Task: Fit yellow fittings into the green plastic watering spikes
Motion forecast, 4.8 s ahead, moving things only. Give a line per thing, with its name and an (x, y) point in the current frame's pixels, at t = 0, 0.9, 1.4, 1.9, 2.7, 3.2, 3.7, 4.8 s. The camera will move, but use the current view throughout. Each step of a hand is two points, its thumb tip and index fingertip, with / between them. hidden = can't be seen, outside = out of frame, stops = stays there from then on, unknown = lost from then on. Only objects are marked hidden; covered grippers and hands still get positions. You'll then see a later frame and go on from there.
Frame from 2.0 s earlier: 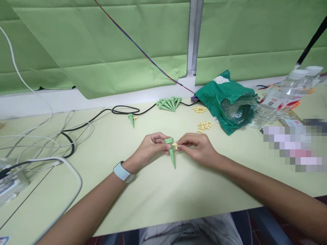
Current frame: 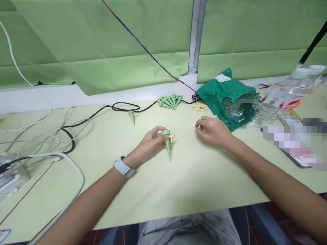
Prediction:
yellow valve fitting: (172, 137) (172, 139) (173, 142) (174, 141) (176, 143) (175, 143) (176, 143) (175, 140)
small yellow screw fitting: hidden (189, 138) (179, 142) (177, 141) (179, 143) (178, 143) (179, 143) (178, 140)
left hand: (170, 136)/(168, 133) (172, 140)/(170, 134) (176, 143)/(172, 136) (176, 142)/(171, 136) (177, 143)/(176, 138) (177, 143)/(174, 138) (176, 142)/(175, 137) (177, 143)/(176, 133)
right hand: (198, 129)/(196, 129) (193, 137)/(189, 137) (184, 143)/(178, 141) (179, 141)/(177, 138) (180, 139)/(175, 138) (179, 142)/(182, 146) (178, 146)/(181, 145) (181, 142)/(180, 142)

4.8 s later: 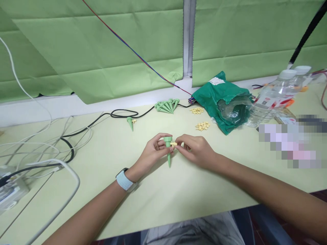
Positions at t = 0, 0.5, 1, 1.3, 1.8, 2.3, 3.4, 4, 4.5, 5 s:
left hand: (175, 147)/(173, 137) (176, 149)/(174, 139) (176, 149)/(174, 139) (176, 148)/(174, 139) (176, 148)/(174, 139) (176, 148)/(173, 137) (175, 149)/(175, 141) (176, 149)/(175, 137) (174, 148)/(177, 146) (176, 148)/(180, 146)
right hand: (178, 146)/(177, 146) (178, 145)/(179, 150) (177, 146)/(179, 152) (177, 146)/(179, 149) (178, 145)/(179, 150) (177, 146)/(180, 150) (176, 146)/(182, 155) (175, 145)/(178, 146) stops

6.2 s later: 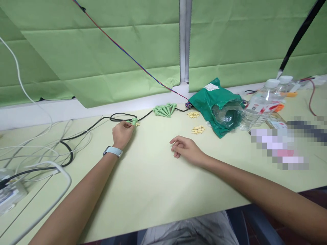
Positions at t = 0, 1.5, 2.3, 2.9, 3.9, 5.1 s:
green watering spike: hidden hidden (154, 121) (158, 144) (160, 143) (163, 153)
yellow valve fitting: hidden hidden hidden hidden (177, 131) (166, 147)
left hand: (134, 126)/(132, 127) (151, 116)/(150, 113) (153, 113)/(150, 116) (157, 137)/(157, 139) (160, 141)/(161, 133) (163, 150)/(163, 143)
right hand: (174, 149)/(171, 145) (174, 150)/(170, 150) (175, 150)/(171, 148) (195, 119)/(192, 120) (178, 131)/(179, 129) (168, 149)/(166, 149)

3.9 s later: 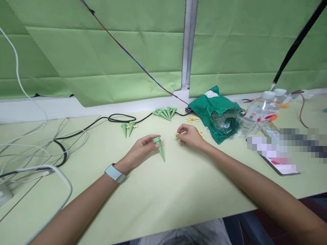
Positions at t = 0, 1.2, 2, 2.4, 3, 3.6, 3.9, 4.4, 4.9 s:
green watering spike: (160, 147) (162, 157) (163, 161) (163, 162) (163, 160) (164, 160) (163, 161) (159, 155) (158, 155)
yellow valve fitting: (177, 135) (166, 151) (167, 157) (166, 156) (166, 155) (167, 156) (167, 157) (163, 149) (162, 149)
left hand: (160, 145)/(161, 137) (163, 153)/(163, 147) (164, 157)/(162, 151) (164, 158)/(161, 152) (165, 156)/(161, 151) (165, 157)/(162, 151) (165, 156)/(165, 151) (162, 149)/(163, 148) (161, 149)/(161, 147)
right hand: (178, 135)/(179, 134) (168, 153)/(166, 153) (166, 157)/(168, 157) (166, 158)/(168, 158) (165, 157)/(168, 156) (165, 156)/(169, 156) (164, 157)/(168, 156) (198, 136)/(197, 138) (197, 138)/(195, 139)

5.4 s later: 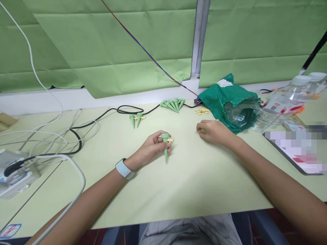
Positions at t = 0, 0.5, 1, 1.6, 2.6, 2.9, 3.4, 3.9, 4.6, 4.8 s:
small yellow screw fitting: (197, 132) (180, 143) (177, 144) stops
left hand: (171, 144)/(171, 138) (173, 145)/(169, 140) (176, 148)/(171, 143) (176, 148)/(173, 143) (176, 147)/(173, 143) (175, 147)/(174, 143) (176, 148)/(175, 142) stops
right hand: (203, 131)/(200, 132) (183, 144)/(180, 144) (178, 146)/(177, 146) (179, 141)/(175, 141) (177, 143)/(180, 150) (178, 146)/(174, 146) (177, 146)/(177, 149) (177, 144)/(178, 152) (176, 147)/(178, 150) (176, 144)/(179, 150)

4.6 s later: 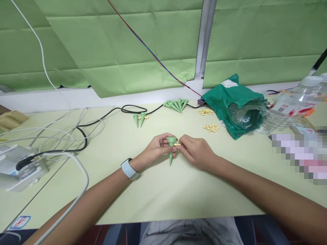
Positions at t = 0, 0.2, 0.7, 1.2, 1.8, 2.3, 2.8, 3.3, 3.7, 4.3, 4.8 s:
green watering spike: (171, 149) (172, 149) (173, 150) (174, 150) (173, 152) (174, 146) (175, 146) (177, 148) (165, 132) (150, 114) hidden
yellow valve fitting: (176, 144) (176, 144) (177, 144) (178, 143) (178, 146) (179, 144) (180, 140) (181, 142) (170, 129) (153, 117) (155, 114)
small yellow screw fitting: (179, 144) (178, 144) (179, 144) (180, 143) (180, 146) (181, 144) (183, 140) (184, 142) (172, 130) (155, 117) hidden
left hand: (180, 148)/(180, 143) (180, 148)/(180, 143) (180, 149)/(181, 142) (180, 148)/(181, 142) (180, 151)/(181, 147) (182, 148)/(179, 139) (178, 145)/(179, 135) (180, 146)/(181, 137) (167, 132)/(164, 125) (150, 117)/(149, 117) (156, 114)/(158, 111)
right hand: (179, 147)/(182, 149) (179, 144)/(183, 150) (180, 144)/(182, 153) (180, 146)/(183, 151) (180, 148)/(186, 153) (181, 139)/(186, 152) (179, 141)/(180, 144) (179, 142)/(180, 145) (178, 140)/(178, 135) (178, 143)/(176, 140) (177, 144)/(175, 144)

